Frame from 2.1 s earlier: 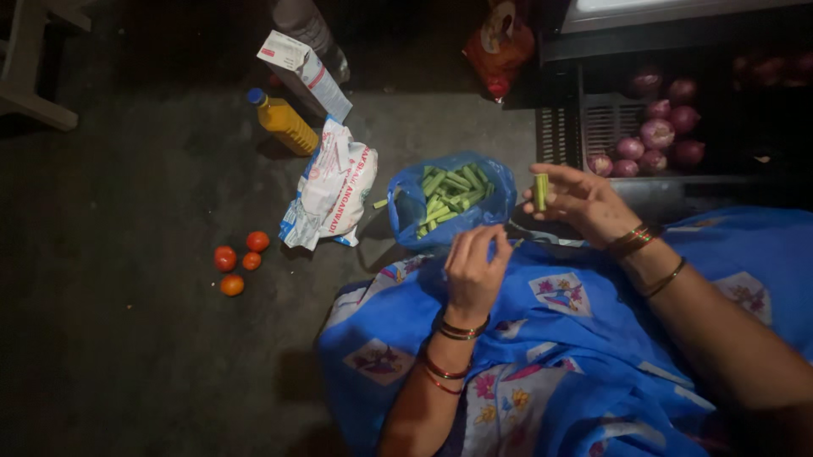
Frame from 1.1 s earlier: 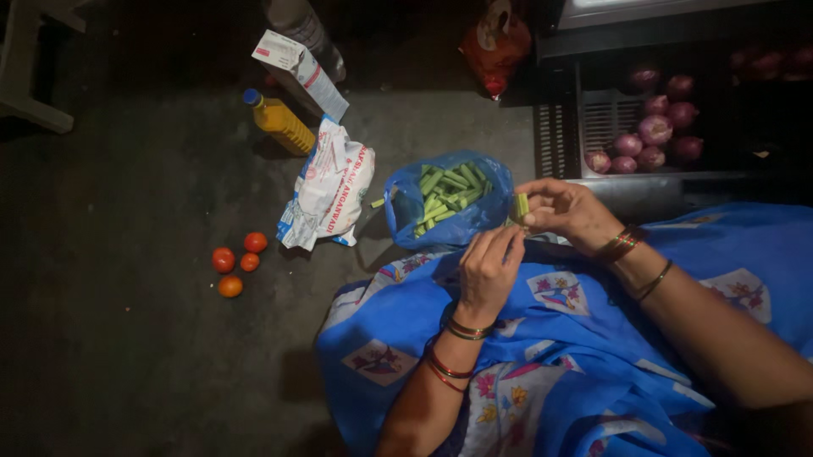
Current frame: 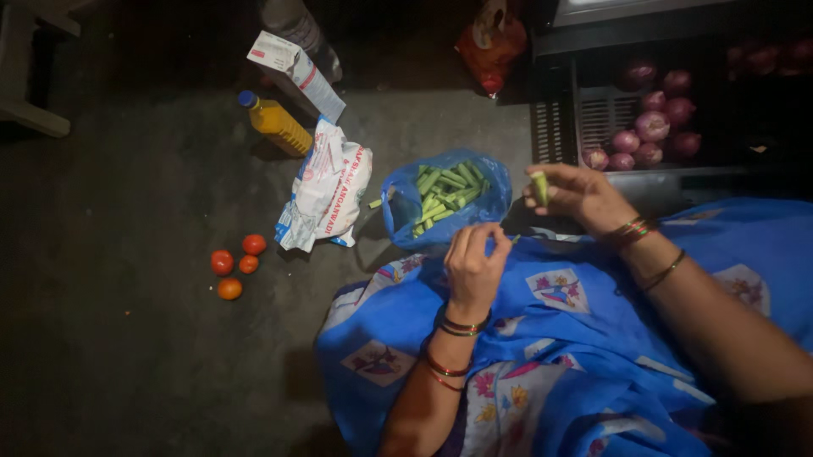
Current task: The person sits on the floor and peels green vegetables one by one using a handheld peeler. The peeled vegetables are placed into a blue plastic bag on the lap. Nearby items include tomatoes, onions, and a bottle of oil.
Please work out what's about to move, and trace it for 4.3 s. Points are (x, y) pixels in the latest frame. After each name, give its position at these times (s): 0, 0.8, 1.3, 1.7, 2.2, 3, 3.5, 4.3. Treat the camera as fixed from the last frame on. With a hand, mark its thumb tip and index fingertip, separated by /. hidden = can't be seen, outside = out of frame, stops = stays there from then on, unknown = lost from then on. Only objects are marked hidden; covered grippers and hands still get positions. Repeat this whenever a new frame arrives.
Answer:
short green drumstick piece: (540, 188) (525, 205) (515, 222) (505, 225) (533, 191) (523, 213) (509, 226) (546, 168)
left hand: (498, 230)/(495, 227) (514, 231)/(510, 222) (508, 231)/(509, 228) (499, 234)/(498, 232) (500, 237)/(501, 234) (510, 233)/(511, 226) (504, 237)/(503, 233) (509, 243)/(509, 237)
right hand: (549, 191)/(531, 173) (536, 210)/(520, 192) (525, 226)/(514, 212) (522, 232)/(506, 222) (543, 196)/(533, 176) (527, 220)/(525, 203) (522, 228)/(521, 223) (551, 177)/(554, 155)

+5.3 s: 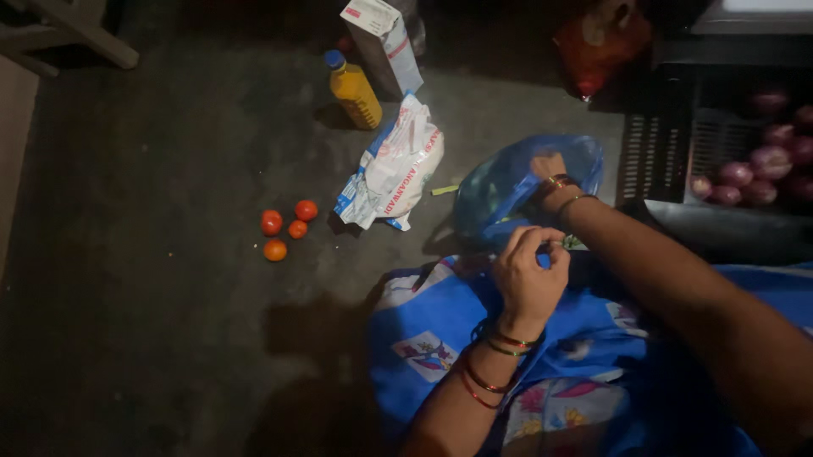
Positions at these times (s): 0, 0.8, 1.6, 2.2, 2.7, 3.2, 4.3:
blue plastic bag of green vegetable pieces: (523, 190) (540, 189) (540, 189) (540, 189) (540, 189) (540, 189) (518, 202)
short green drumstick piece: hidden (598, 228) (583, 230) (582, 241) (602, 212) (613, 191) hidden
left hand: (553, 241)/(557, 235) (586, 241)/(578, 214) (574, 234)/(568, 221) (573, 238)/(566, 232) (593, 250)/(588, 245) (596, 254)/(589, 251) (474, 222)/(475, 219)
right hand: (518, 186)/(521, 179) (614, 231)/(584, 228) (595, 238)/(579, 231) (597, 249)/(574, 241) (616, 218)/(598, 217) (620, 206)/(611, 198) (524, 257)/(508, 249)

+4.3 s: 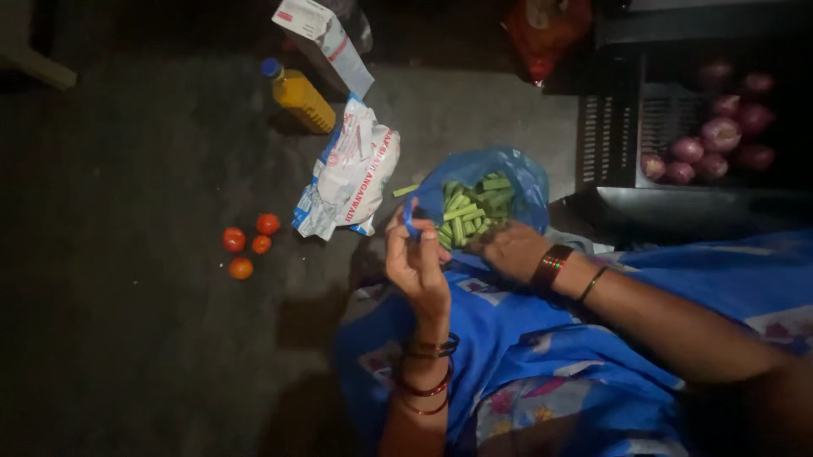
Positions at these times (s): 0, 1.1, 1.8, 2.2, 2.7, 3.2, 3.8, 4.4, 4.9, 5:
slender green drumstick piece: hidden hidden hidden hidden (463, 185) (515, 199) (559, 164) (532, 209) hidden hidden
thin pale green drumstick piece: (405, 190) (405, 190) (405, 190) (405, 190) (405, 190) (405, 190) (432, 195) (465, 200) hidden hidden
left hand: (428, 231)/(430, 228) (447, 245)/(444, 247) (405, 258)/(433, 262) (417, 262)/(443, 262) (384, 220)/(399, 217) (405, 193)/(396, 183) (368, 172)/(368, 174) (480, 215)/(462, 196) (437, 235)/(422, 209) (435, 230)/(420, 208)
right hand: (491, 255)/(476, 247) (504, 229)/(488, 226) (446, 216)/(443, 205) (441, 215)/(439, 209) (467, 193)/(463, 178) (523, 195)/(503, 180) (564, 175)/(555, 160) (544, 210)/(526, 204) (461, 202)/(462, 199) (460, 201)/(460, 197)

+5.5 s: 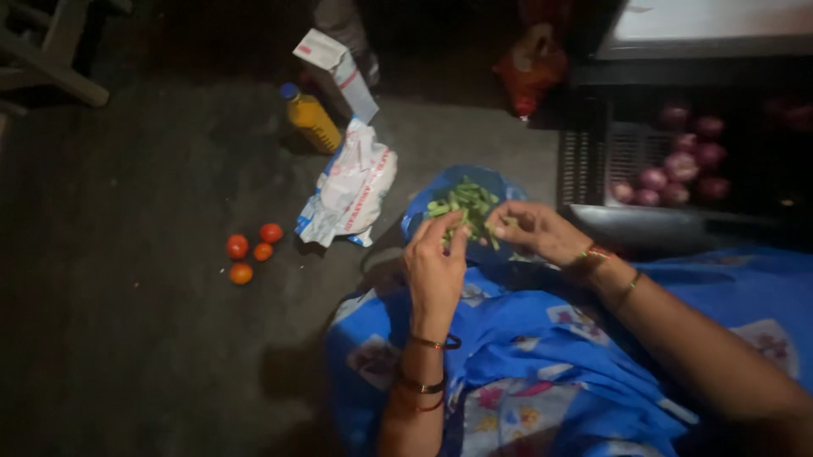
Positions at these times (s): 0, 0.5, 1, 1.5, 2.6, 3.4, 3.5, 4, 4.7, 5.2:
ridged green drumstick piece: (500, 228) (525, 243) (553, 214) (554, 218) (573, 191) (544, 234) (542, 234) (544, 244) (567, 200) (555, 208)
left hand: (466, 226)/(458, 211) (517, 243)/(512, 238) (516, 242)/(523, 238) (558, 256)/(546, 251) (542, 247)/(541, 245) (538, 237)/(534, 231) (538, 239)/(532, 233) (535, 247)/(530, 241) (554, 258)/(544, 257) (557, 286)/(545, 275)
right hand: (498, 232)/(492, 232) (529, 249)/(514, 247) (559, 209)/(549, 209) (563, 211)/(541, 209) (581, 187)/(567, 181) (546, 233)/(527, 234) (546, 235)/(528, 234) (542, 242)/(528, 247) (580, 191)/(555, 188) (514, 220)/(503, 191)

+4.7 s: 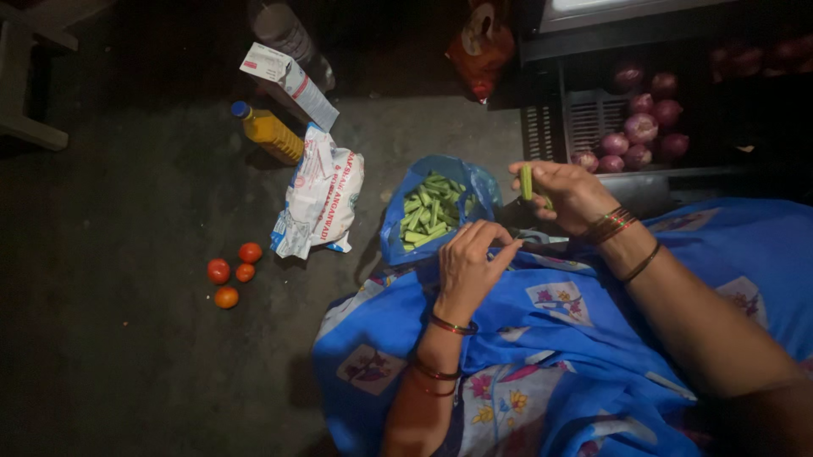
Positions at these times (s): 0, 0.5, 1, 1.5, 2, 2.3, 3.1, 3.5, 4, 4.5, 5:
ridged green drumstick piece: (526, 182) (514, 191) (500, 201) (495, 218) (492, 211) (488, 219) (522, 179) (508, 197) (498, 222) (496, 230) (522, 177)
left hand: (514, 240)/(504, 240) (527, 267)/(514, 257) (517, 243)/(502, 241) (480, 219)/(472, 212) (476, 219)/(477, 212) (477, 225)/(477, 219) (514, 239)/(510, 234) (491, 223)/(487, 215) (487, 227)/(484, 222) (488, 234)/(482, 231) (509, 244)/(501, 240)
right hand: (537, 171)/(513, 171) (475, 207)/(461, 180) (508, 209)/(497, 170) (502, 218)/(486, 206) (496, 224)/(492, 205) (496, 226)/(491, 210) (532, 177)/(514, 166) (518, 207)/(496, 197) (509, 227)/(492, 230) (506, 237)/(490, 238) (529, 175)/(511, 169)

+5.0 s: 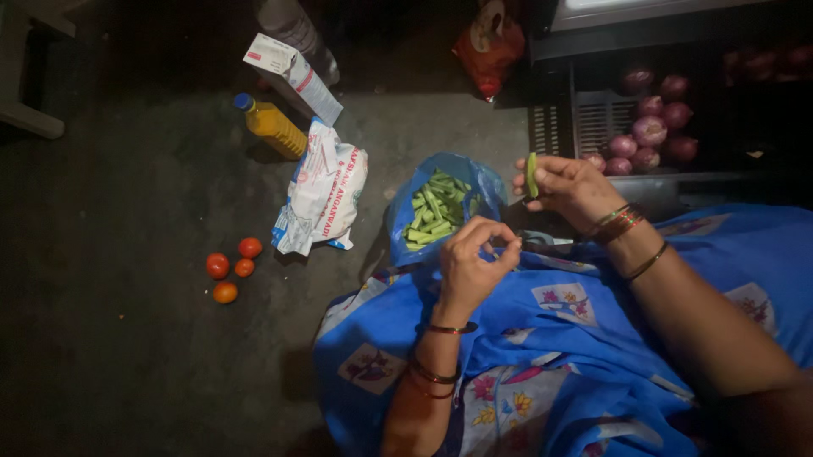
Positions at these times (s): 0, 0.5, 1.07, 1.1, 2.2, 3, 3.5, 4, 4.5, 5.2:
ridged green drumstick piece: (531, 175) (521, 191) (505, 225) (503, 226) (514, 194) (500, 212) (547, 164) (517, 174) hidden hidden
left hand: (517, 243)/(509, 239) (509, 232)/(504, 223) (496, 228)/(488, 224) (496, 229)/(488, 225) (506, 231)/(499, 229) (495, 221)/(491, 218) (510, 228)/(508, 223) (532, 255)/(512, 249) (386, 219)/(383, 221) (457, 238)/(458, 228)
right hand: (538, 173)/(519, 167) (527, 190)/(512, 182) (514, 232)/(499, 223) (514, 233)/(499, 224) (520, 192)/(506, 192) (511, 212)/(496, 207) (562, 155)/(539, 148) (527, 176)/(520, 159) (443, 205)/(438, 197) (499, 222)/(491, 205)

